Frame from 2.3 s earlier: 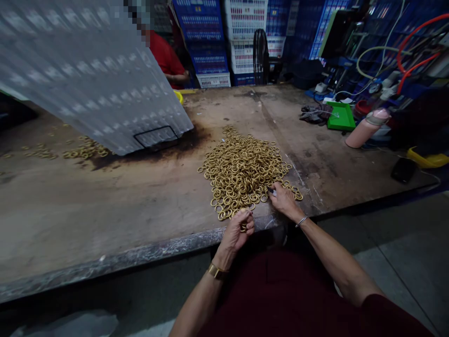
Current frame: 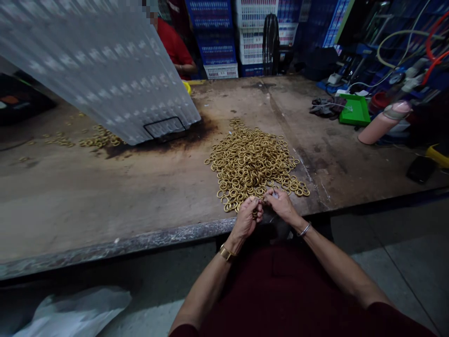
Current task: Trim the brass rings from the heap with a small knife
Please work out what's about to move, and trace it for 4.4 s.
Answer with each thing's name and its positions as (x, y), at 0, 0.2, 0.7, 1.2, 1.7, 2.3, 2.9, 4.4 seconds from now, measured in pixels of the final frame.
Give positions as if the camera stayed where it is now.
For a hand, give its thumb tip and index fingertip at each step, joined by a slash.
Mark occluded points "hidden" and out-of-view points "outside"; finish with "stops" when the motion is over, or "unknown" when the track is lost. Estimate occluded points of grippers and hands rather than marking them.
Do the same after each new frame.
small knife: (275, 194) (268, 203) (274, 194) (274, 196) (273, 198) (272, 198) (270, 202) (265, 211)
right hand: (265, 196)/(266, 199) (264, 204)/(261, 205) (265, 195)/(266, 200) (263, 199)/(264, 201) (264, 202)/(263, 203) (259, 204)/(267, 207) (259, 210)/(267, 212) (268, 212)/(263, 212)

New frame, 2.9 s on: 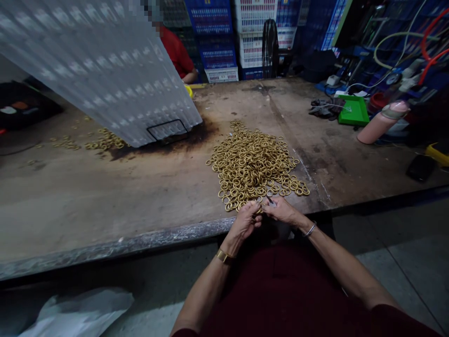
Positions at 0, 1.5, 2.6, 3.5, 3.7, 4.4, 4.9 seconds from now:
small knife: (271, 201) (265, 210) (268, 194) (276, 198) (276, 204) (281, 203) (282, 198)
left hand: (263, 204)/(261, 206) (262, 203)/(256, 207) (273, 231)/(272, 233) (264, 208)/(264, 210) (267, 213)/(266, 217) (276, 211)/(273, 215) (274, 207)/(273, 212)
right hand: (259, 209)/(267, 211) (269, 211)/(263, 211) (270, 197)/(268, 192) (266, 206)/(269, 208) (266, 208)/(268, 210) (272, 207)/(275, 211) (274, 202)/(274, 206)

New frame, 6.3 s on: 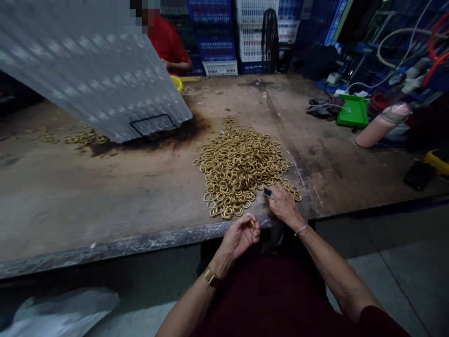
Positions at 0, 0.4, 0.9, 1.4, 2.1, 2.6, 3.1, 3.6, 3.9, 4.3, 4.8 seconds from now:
small knife: (269, 193) (267, 200) (263, 200) (261, 201) (256, 213) (266, 200) (260, 204) (256, 212) (261, 209) (262, 204) (261, 199)
bunch of brass rings: (251, 223) hidden hidden hidden hidden hidden hidden hidden hidden hidden (241, 230)
brass ring: hidden (257, 199) (252, 207) (250, 207) (250, 211) hidden hidden hidden hidden hidden hidden
left hand: (252, 217)/(252, 221) (253, 204)/(252, 202) (250, 208)/(253, 207) (251, 211)/(252, 208) (249, 211)/(249, 210) (245, 210)/(245, 210) (245, 211)/(245, 212) (247, 212)/(246, 209) (247, 212)/(243, 213) (250, 213)/(246, 216) (250, 213)/(253, 217)
right hand: (269, 194)/(266, 191) (258, 199)/(260, 204) (253, 202)/(255, 207) (251, 204)/(256, 210) (256, 216)/(253, 217) (255, 205)/(255, 209) (249, 209)/(253, 212) (251, 213)/(253, 217) (254, 209)/(254, 213) (255, 207)/(252, 207) (250, 208)/(251, 208)

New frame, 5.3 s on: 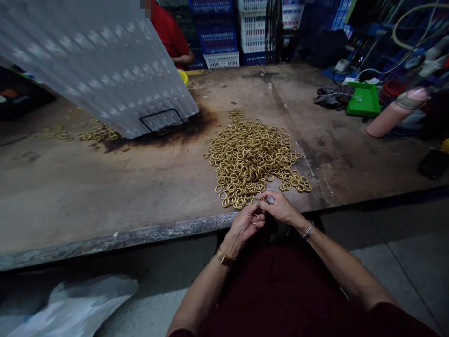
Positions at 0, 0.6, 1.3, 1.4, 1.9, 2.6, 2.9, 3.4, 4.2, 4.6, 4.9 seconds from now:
small knife: (269, 199) (277, 191) (262, 184) (263, 184) (271, 191) (272, 189) (272, 189) (265, 202) (266, 187) (269, 181) (277, 185)
bunch of brass rings: (255, 219) (257, 220) (251, 223) (251, 223) hidden hidden hidden hidden (242, 215) (246, 214) hidden
left hand: (264, 201)/(262, 203) (265, 203)/(264, 208) (255, 208)/(257, 212) (256, 205)/(255, 214) (260, 195)/(259, 196) (260, 197)/(260, 201) (259, 198)/(258, 204) (257, 198)/(256, 204) (244, 201)/(248, 200) (251, 200)/(251, 202) (257, 196)/(258, 195)
right hand: (259, 203)/(258, 201) (267, 194)/(269, 201) (265, 188)/(262, 185) (266, 187)/(263, 185) (264, 191)/(264, 193) (261, 192)/(264, 196) (262, 193)/(263, 197) (265, 205)/(262, 208) (264, 188)/(266, 184) (270, 186)/(268, 185) (272, 189)/(272, 187)

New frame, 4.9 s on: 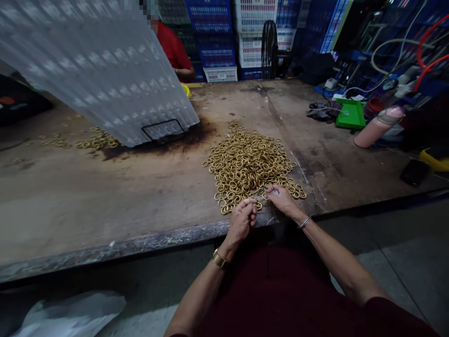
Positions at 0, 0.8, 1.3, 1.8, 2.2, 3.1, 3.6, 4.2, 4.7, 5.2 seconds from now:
small knife: (274, 192) (275, 191) (270, 194) (262, 208) (271, 191) (270, 192) (274, 191) (271, 193) (262, 206) (261, 206)
brass ring: (265, 195) (263, 202) (259, 202) (256, 205) hidden hidden hidden hidden hidden hidden
brass ring: hidden hidden hidden hidden hidden (261, 195) (262, 202) (259, 203) (256, 203) (256, 205)
left hand: (256, 203)/(256, 202) (263, 205)/(263, 204) (260, 204)/(260, 211) (256, 203)/(255, 210) (254, 205)/(254, 212) (251, 204)/(250, 205) (264, 206)/(264, 200) (260, 204)/(258, 208) (256, 202)/(254, 205) (256, 204)/(254, 210)
right hand: (269, 196)/(269, 194) (264, 199)/(267, 200) (259, 199)/(263, 201) (263, 211)/(258, 211) (272, 196)/(267, 191) (265, 194)/(264, 193) (263, 199)/(265, 197) (260, 198)/(263, 202) (263, 209)/(260, 211) (263, 209)/(258, 211)

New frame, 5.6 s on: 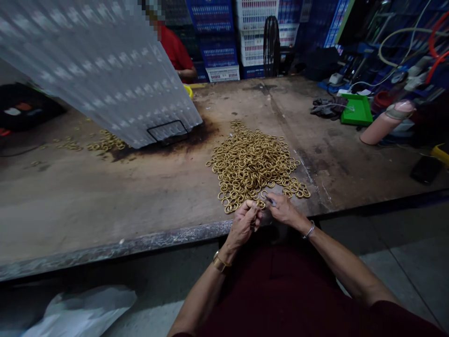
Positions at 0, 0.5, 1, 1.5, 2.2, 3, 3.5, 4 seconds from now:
small knife: (271, 200) (268, 199) (265, 190) (271, 191) (269, 197) (264, 207) (271, 186) (272, 188)
right hand: (267, 203)/(263, 205) (272, 204)/(267, 201) (263, 194)/(264, 190) (262, 194)/(265, 195) (258, 200)/(261, 202) (266, 210)/(261, 211) (272, 191)/(272, 185) (276, 192)/(274, 190)

